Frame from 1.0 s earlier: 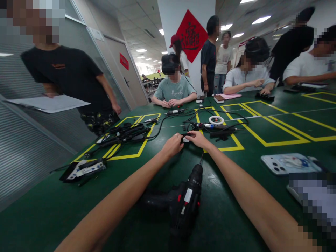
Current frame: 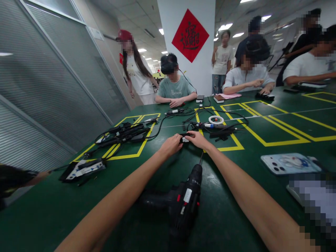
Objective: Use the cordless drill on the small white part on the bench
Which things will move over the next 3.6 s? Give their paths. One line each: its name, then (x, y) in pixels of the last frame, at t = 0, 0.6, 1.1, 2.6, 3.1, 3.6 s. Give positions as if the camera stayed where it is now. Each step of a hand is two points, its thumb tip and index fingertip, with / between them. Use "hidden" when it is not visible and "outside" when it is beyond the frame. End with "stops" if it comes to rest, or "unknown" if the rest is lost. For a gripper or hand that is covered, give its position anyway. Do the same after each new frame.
small black base: (185, 137) (184, 138) (181, 137) (140, 152) hidden hidden
small white part: (185, 140) (185, 140) (179, 139) (189, 136) (189, 137) (178, 138)
left hand: (182, 144)/(183, 139) (183, 145)/(183, 138) (185, 141)/(186, 132) (143, 158)/(141, 147) unknown
right hand: (186, 137)/(185, 134) (187, 136)/(186, 134) (182, 122)/(176, 132) (194, 133)/(195, 137) (195, 133)/(195, 137) (184, 134)/(185, 137)

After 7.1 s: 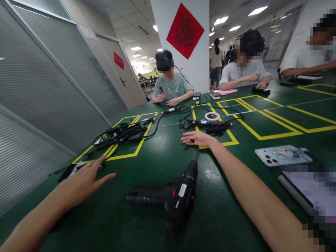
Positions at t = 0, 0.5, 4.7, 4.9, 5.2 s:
small black base: hidden (48, 221) hidden (130, 165) (169, 146)
small white part: hidden (44, 215) hidden (129, 162) (169, 145)
left hand: (120, 168)/(116, 152) (194, 144)/(194, 136) unknown
right hand: (190, 140)/(184, 135) (191, 139)/(186, 135) (194, 133)/(191, 130) (194, 133)/(190, 130) (191, 131)/(188, 130)

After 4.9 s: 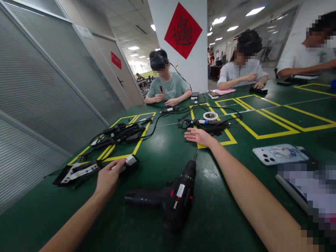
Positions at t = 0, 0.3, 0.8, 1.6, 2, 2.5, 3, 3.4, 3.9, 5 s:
black cordless drill: (177, 196) (177, 196) (177, 196) (177, 196) (178, 197) (178, 164) (208, 136) (217, 139) (212, 142) (205, 150)
small black base: (128, 166) (167, 146) (176, 139) (175, 140) (175, 141) (167, 144) (167, 144) (174, 142) (177, 137) (177, 136)
small white part: (127, 162) (167, 145) (178, 140) (176, 142) (174, 143) (168, 146) (168, 146) (175, 143) (178, 137) (176, 137)
left hand: (131, 157)/(132, 157) (168, 145)/(168, 145) (178, 142)/(180, 137) (173, 143)/(175, 136) (157, 215)/(164, 189) (169, 185)/(171, 176) (202, 156)/(205, 148) (179, 143)/(179, 137) (179, 137)/(182, 136) (177, 138)/(181, 137)
right hand: (192, 132)/(189, 129) (189, 131)/(187, 129) (177, 145)/(178, 136) (178, 145)/(180, 137) (178, 145)/(180, 130) (201, 138)/(198, 127) (199, 148)/(194, 137) (204, 148)/(201, 145) (200, 155)/(197, 154) (195, 162)/(193, 163)

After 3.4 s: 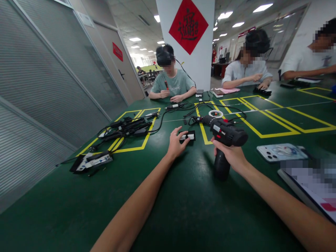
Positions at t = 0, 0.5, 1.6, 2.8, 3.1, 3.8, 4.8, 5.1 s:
black cordless drill: (226, 135) (221, 138) (214, 145) stops
right hand: (216, 142)/(212, 140) (212, 148)/(209, 147) (207, 155)/(205, 156) (204, 156)/(204, 157) (205, 156)/(205, 158) (205, 155)/(204, 155) stops

